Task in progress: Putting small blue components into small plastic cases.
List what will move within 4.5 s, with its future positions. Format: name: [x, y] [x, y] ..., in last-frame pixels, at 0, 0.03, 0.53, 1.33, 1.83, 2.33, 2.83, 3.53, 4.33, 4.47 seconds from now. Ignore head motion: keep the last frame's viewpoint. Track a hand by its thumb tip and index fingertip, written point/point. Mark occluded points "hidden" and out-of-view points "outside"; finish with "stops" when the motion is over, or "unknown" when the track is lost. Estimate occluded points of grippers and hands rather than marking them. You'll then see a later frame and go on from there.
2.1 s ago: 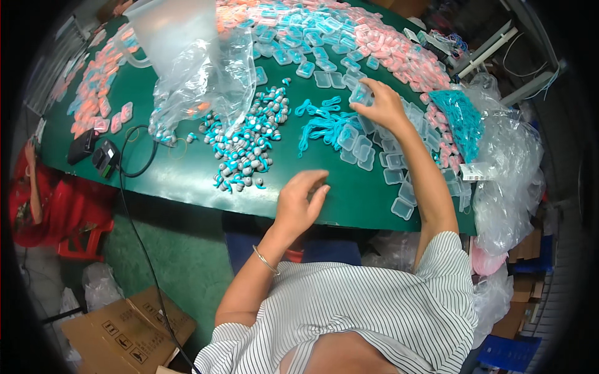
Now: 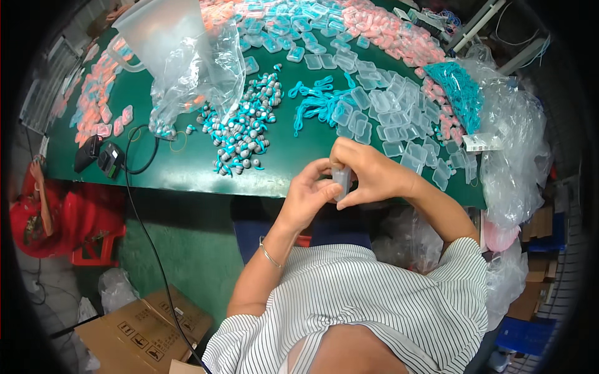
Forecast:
clear plastic hinged case: [342, 180] [341, 180] [323, 162] [325, 161] stops
blue and grey earplug: hidden hidden [332, 175] [326, 167] stops
coiled blue cord: hidden hidden hidden hidden hidden hidden hidden [303, 119] [330, 154] [327, 155]
left hand: [339, 186]/[339, 161] [339, 184]/[338, 158] [307, 151]/[332, 149] [320, 171]/[319, 161] [320, 164]/[319, 158] [324, 165]/[322, 158] [329, 173]/[323, 160] [329, 172]/[324, 159] [328, 172]/[321, 157] [327, 172]/[319, 157]
right hand: [341, 207]/[338, 168] [340, 205]/[338, 167] [341, 154]/[320, 141] [336, 148]/[336, 143] [334, 166]/[332, 157] [340, 162]/[335, 158] [339, 163]/[337, 157] [311, 119]/[300, 112] [345, 157]/[342, 150] [341, 158]/[338, 152]

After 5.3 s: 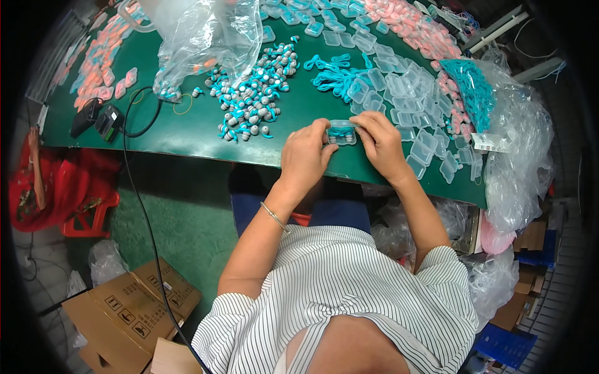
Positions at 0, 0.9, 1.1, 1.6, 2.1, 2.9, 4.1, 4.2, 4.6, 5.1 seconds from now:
clear plastic hinged case: [341, 133] [342, 140] [334, 118] [361, 24] [360, 20] [360, 20] hidden hidden hidden hidden
clear plastic hinged case: hidden hidden hidden hidden [353, 50] [344, 132] stops
coiled blue cord: [340, 133] [342, 141] [333, 122] hidden hidden hidden hidden hidden hidden hidden
blue and grey earplug: hidden hidden hidden hidden hidden hidden [310, 137] [323, 138] [340, 141] [340, 146]
blue and grey earplug: hidden hidden hidden hidden hidden hidden hidden [452, 131] [348, 142] [349, 145]
left hand: [334, 146]/[328, 126] [338, 144]/[332, 135] [331, 133]/[326, 118] [330, 142]/[328, 130] [329, 139]/[326, 128] [273, 138]/[269, 124] [307, 139]/[307, 129] [321, 140]/[320, 131] [338, 141]/[335, 134] [342, 153]/[339, 131]
right hand: [359, 130]/[355, 118] [347, 149]/[346, 135] [344, 130]/[340, 115] [356, 27]/[357, 20] [347, 48]/[350, 47] [363, 145]/[365, 138] [460, 139]/[460, 140] [455, 140]/[456, 133] [351, 145]/[355, 144] [358, 123]/[360, 117]

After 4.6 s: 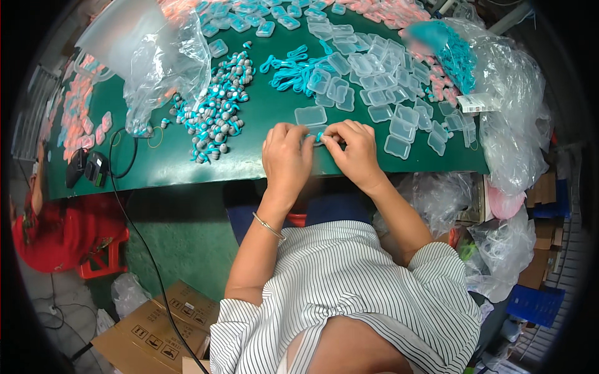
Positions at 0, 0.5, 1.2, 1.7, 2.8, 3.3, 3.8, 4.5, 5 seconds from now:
clear plastic hinged case: [313, 124] [314, 128] [314, 131] [313, 132] [307, 137] [307, 137] [313, 144] stops
blue and grey earplug: [312, 137] [312, 142] [311, 144] [310, 144] [307, 152] [307, 154] hidden hidden hidden
blue and grey earplug: [320, 137] [322, 139] [322, 141] [321, 142] [319, 148] [319, 148] [320, 151] hidden hidden
coiled blue cord: hidden hidden [326, 90] [317, 104] [307, 136] [310, 142] stops
left hand: [310, 138]/[305, 131] [316, 149]/[308, 127] [315, 152]/[307, 130] [315, 154]/[305, 131] [312, 160]/[299, 136] [312, 160]/[300, 137] [314, 160]/[295, 136] [307, 162]/[300, 147] [305, 160]/[297, 139]
right hand: [324, 139]/[328, 137] [325, 114]/[326, 108] [336, 91]/[330, 84] [329, 113]/[323, 101] [321, 138]/[320, 129] [320, 115]/[312, 107] [331, 136]/[324, 127] [330, 150]/[326, 140] [326, 159]/[326, 146]

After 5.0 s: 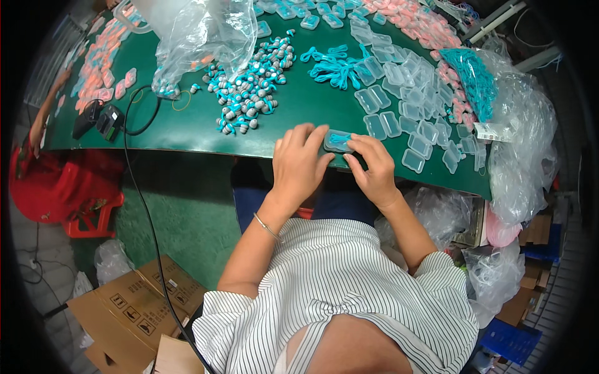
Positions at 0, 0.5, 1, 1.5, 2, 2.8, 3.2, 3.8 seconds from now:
clear plastic hinged case: [339, 141] [339, 142] [336, 141] [342, 145] [336, 34] [322, 37] stops
clear plastic hinged case: hidden hidden hidden hidden hidden hidden [370, 51] [335, 129]
coiled blue cord: [339, 139] [339, 141] [336, 139] [342, 145] [335, 34] [322, 37] stops
left hand: [329, 152]/[327, 130] [332, 154]/[333, 132] [331, 152]/[330, 134] [336, 150]/[334, 139] [330, 138]/[328, 126] [332, 143]/[330, 133] [332, 139]/[330, 130] [275, 82]/[277, 80]
right hand: [349, 156]/[352, 143] [347, 153]/[349, 141] [341, 153]/[345, 138] [346, 153]/[346, 138] [338, 40]/[342, 31] [357, 36]/[354, 25] [366, 43]/[367, 39] [347, 152]/[345, 140]

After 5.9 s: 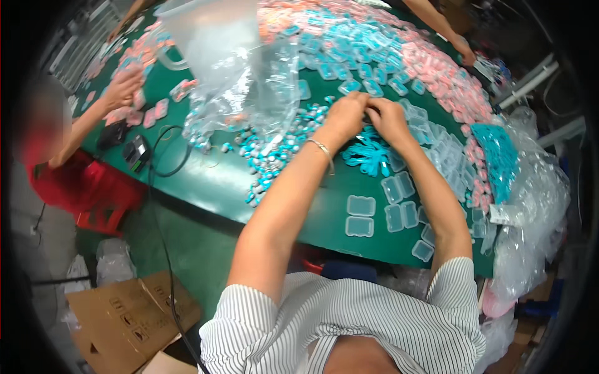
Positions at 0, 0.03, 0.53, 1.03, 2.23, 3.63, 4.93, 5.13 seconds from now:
left hand: [361, 123]/[367, 96] [359, 123]/[366, 95] [359, 125]/[366, 96] [360, 125]/[365, 96] [359, 127]/[365, 95] [354, 118]/[352, 102] [347, 110]/[354, 100] [347, 109]/[354, 99]
right hand: [365, 109]/[365, 104] [364, 108]/[364, 102] [369, 108]/[371, 108] [365, 110]/[367, 107] [378, 115]/[377, 109] [371, 123]/[369, 103] [365, 123]/[364, 102] [364, 121]/[363, 100]

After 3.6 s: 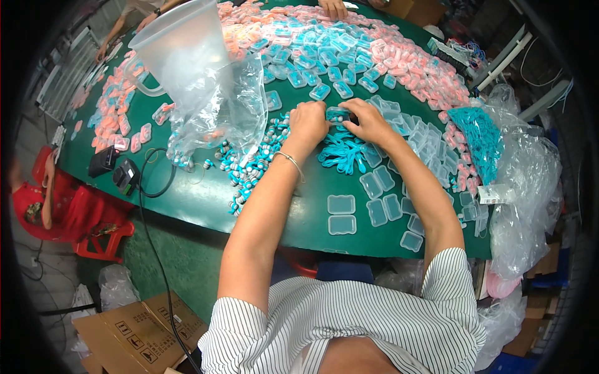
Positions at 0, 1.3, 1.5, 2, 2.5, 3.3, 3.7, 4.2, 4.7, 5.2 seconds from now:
clear plastic hinged case: [337, 116] [333, 115] [332, 113] [326, 112] [326, 112] [340, 99] [344, 108] [339, 123] [329, 140] [334, 142]
coiled blue cord: [337, 114] [333, 114] [332, 112] [326, 111] [326, 112] [339, 100] [344, 108] [336, 125] [330, 141] [334, 142]
left hand: [327, 122]/[323, 107] [320, 116]/[326, 105] [319, 115]/[326, 104] [316, 114]/[318, 101] [314, 110]/[314, 100] [327, 111]/[327, 87] [336, 115]/[331, 98] [335, 128]/[326, 114] [326, 135]/[318, 129] [327, 148]/[321, 134]
right hand: [345, 125]/[339, 106] [338, 126]/[335, 105] [338, 124]/[334, 104] [334, 120]/[329, 102] [332, 121]/[328, 105] [345, 111]/[345, 96] [350, 119]/[350, 102] [351, 136]/[349, 116] [333, 162]/[334, 133] [341, 154]/[338, 126]

